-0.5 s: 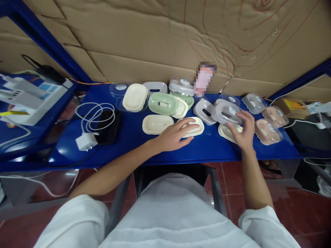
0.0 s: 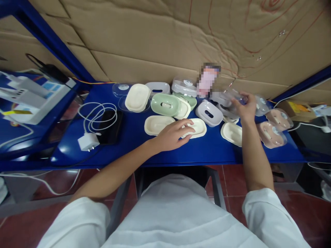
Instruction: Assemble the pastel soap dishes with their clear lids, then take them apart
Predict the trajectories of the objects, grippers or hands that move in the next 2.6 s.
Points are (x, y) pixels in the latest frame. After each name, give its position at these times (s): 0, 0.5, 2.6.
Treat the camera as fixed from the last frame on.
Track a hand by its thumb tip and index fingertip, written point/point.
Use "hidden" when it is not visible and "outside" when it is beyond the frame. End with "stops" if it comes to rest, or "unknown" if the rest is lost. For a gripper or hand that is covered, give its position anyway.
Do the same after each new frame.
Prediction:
pink slotted soap tray: (272, 135) hidden (177, 110)
clear lid with sticker: (234, 98) (227, 100) hidden
clear lid with sticker: (273, 134) hidden (220, 98)
left hand: (190, 136)/(194, 134) (190, 137)/(191, 138) (183, 120)/(169, 94)

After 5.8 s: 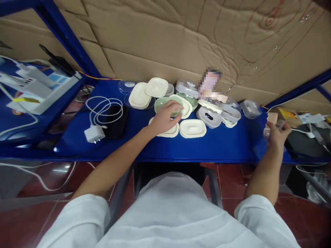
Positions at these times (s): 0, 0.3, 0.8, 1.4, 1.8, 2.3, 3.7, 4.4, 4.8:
lavender slotted soap tray: (250, 110) (250, 110) (250, 110) (250, 110) (250, 110) (250, 110) (250, 110) (262, 107) (181, 97)
clear lid with sticker: (251, 108) (251, 108) (251, 108) (251, 108) (251, 108) (251, 108) (251, 108) (264, 108) (180, 102)
cream soap dish base: hidden hidden hidden hidden hidden hidden hidden (256, 107) (236, 104)
pink slotted soap tray: (249, 117) (216, 103) (181, 102) (176, 93) (174, 96) (174, 97) (189, 83) stops
cream soap dish base: hidden (207, 103) (189, 102) (164, 100) (173, 106) (171, 107) (165, 76) stops
clear lid with sticker: (252, 117) (224, 106) (209, 93) (218, 94) stops
left hand: (182, 115)/(184, 109) (201, 123)/(198, 91) (180, 102)/(180, 97) (173, 98)/(170, 90) (171, 95)/(163, 89) (172, 96)/(163, 89) (165, 99)/(160, 84) (176, 108)/(178, 100) (179, 111)/(171, 86)

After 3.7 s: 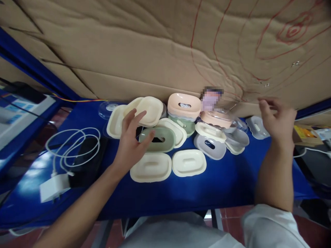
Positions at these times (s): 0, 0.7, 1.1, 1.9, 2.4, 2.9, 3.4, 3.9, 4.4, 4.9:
cream soap dish base: (189, 163) (189, 163) (189, 163) (189, 163) (189, 163) (189, 163) (189, 163) (192, 177) (167, 176) (174, 177)
lavender slotted soap tray: (258, 127) (277, 132) (168, 146) (158, 134) (182, 137) (178, 136) (179, 138) (179, 144) (190, 171) (182, 166)
clear lid with sticker: (258, 126) (279, 131) (171, 141) (185, 104) stops
cream soap dish base: hidden (269, 132) (241, 135) (141, 145) (137, 113) (152, 116) (147, 117) stops
left hand: (153, 132)/(146, 113) (166, 146)/(168, 137) (164, 173)/(156, 124) (156, 153)/(148, 118) (148, 125)/(120, 102) (156, 129)/(143, 112) (162, 143)/(164, 134) (186, 197)/(192, 195) (157, 197)/(172, 190) (164, 185)/(171, 175)
right hand: (256, 105)/(255, 100) (264, 135)/(286, 130) (172, 176)/(170, 134) (162, 152)/(155, 141) (180, 149)/(175, 139) (188, 147)/(180, 138) (185, 150)/(182, 142) (183, 158)/(178, 150) (194, 188)/(192, 179) (193, 186)/(186, 176)

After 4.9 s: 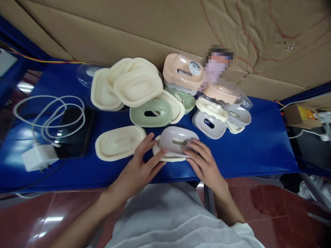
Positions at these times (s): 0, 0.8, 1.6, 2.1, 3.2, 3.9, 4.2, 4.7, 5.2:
cream soap dish base: (121, 143) (121, 143) (121, 143) (121, 143) (121, 143) (121, 143) (121, 143) (120, 143) (167, 154)
cream soap dish base: (170, 152) (171, 159) hidden hidden hidden hidden hidden hidden hidden
lavender slotted soap tray: (178, 141) (171, 147) (170, 148) (170, 149) (178, 152) (179, 153) (178, 153) (235, 158) (261, 135)
clear lid with sticker: (185, 71) (185, 71) (185, 70) (185, 78) (179, 151) (179, 151) (179, 152) (236, 157) (262, 134)
left hand: (160, 159)/(166, 148) (163, 163)/(167, 156) (163, 163)/(166, 160) (163, 165)/(166, 162) (164, 167)/(168, 156) (169, 168)/(172, 156) (168, 167)/(170, 160) (147, 162)/(151, 154) (165, 175)/(180, 167)
right hand: (189, 160)/(182, 151) (184, 163)/(175, 158) (189, 91)/(195, 59) (184, 104)/(188, 64) (182, 166)/(177, 153) (184, 168)/(181, 154) (184, 166)/(177, 156) (232, 169)/(243, 159) (254, 136)/(270, 131)

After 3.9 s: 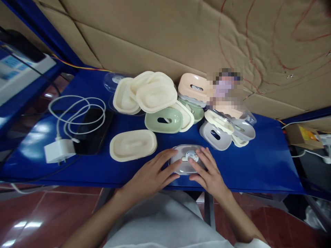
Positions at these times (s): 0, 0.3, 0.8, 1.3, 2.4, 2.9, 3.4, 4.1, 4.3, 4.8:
cream soap dish base: (133, 145) (133, 145) (133, 144) (175, 160) (178, 163) hidden hidden (183, 165) (186, 165) hidden
lavender slotted soap tray: (216, 136) (216, 136) (216, 136) (216, 136) (184, 151) (180, 150) (180, 148) (183, 151) (186, 153) (184, 154)
lavender slotted soap tray: (187, 160) (186, 160) (239, 172) (264, 151) (267, 152) stops
clear lid with sticker: (187, 158) (186, 159) (241, 171) (266, 149) stops
cream soap dish base: (219, 122) (219, 122) (219, 122) (219, 122) (219, 122) (219, 122) (219, 122) (216, 149) (226, 153) (226, 153)
left hand: (177, 174)/(181, 162) (175, 173)/(179, 166) (156, 166)/(162, 158) (173, 180)/(187, 174) (164, 163)/(177, 148) (165, 165)/(173, 152) (170, 163)/(173, 152) (168, 165)/(172, 155) (170, 165)/(177, 155) (172, 167)/(178, 154)
right hand: (190, 176)/(190, 161) (189, 174)/(185, 163) (237, 183)/(248, 173) (258, 151)/(274, 147) (191, 169)/(187, 158) (190, 166)/(184, 155) (189, 167)/(188, 154) (214, 165)/(218, 153) (194, 172)/(193, 158) (192, 174)/(187, 164)

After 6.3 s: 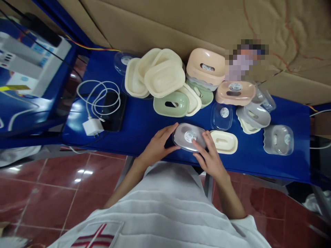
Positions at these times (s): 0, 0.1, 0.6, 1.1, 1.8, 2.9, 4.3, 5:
green slotted soap tray: (171, 104) (171, 104) (171, 104) (171, 104) (171, 104) (190, 138) stops
lavender slotted soap tray: (190, 138) (191, 138) (190, 137) (219, 142) (264, 151) stops
cream soap dish base: (224, 142) (224, 142) (224, 142) (224, 142) (224, 142) (192, 150) (193, 144) (190, 146)
clear lid with sticker: (191, 136) (192, 136) (190, 135) (221, 140) (264, 150) (267, 150) stops
clear lid with sticker: (222, 116) (222, 116) (222, 116) (222, 116) (222, 116) (222, 116) (211, 136) (193, 136)
left hand: (180, 147)/(178, 124) (179, 146)/(180, 125) (178, 146)/(182, 129) (171, 139)/(176, 130) (169, 137)/(174, 134) (181, 153)/(187, 148) (180, 144)/(185, 135) (181, 146)/(186, 127)
right hand: (195, 154)/(191, 142) (197, 153)/(194, 140) (192, 148)/(195, 135) (213, 155)/(235, 146) (245, 155)/(279, 158) (195, 152)/(194, 142) (212, 148)/(216, 136) (199, 152)/(189, 144)

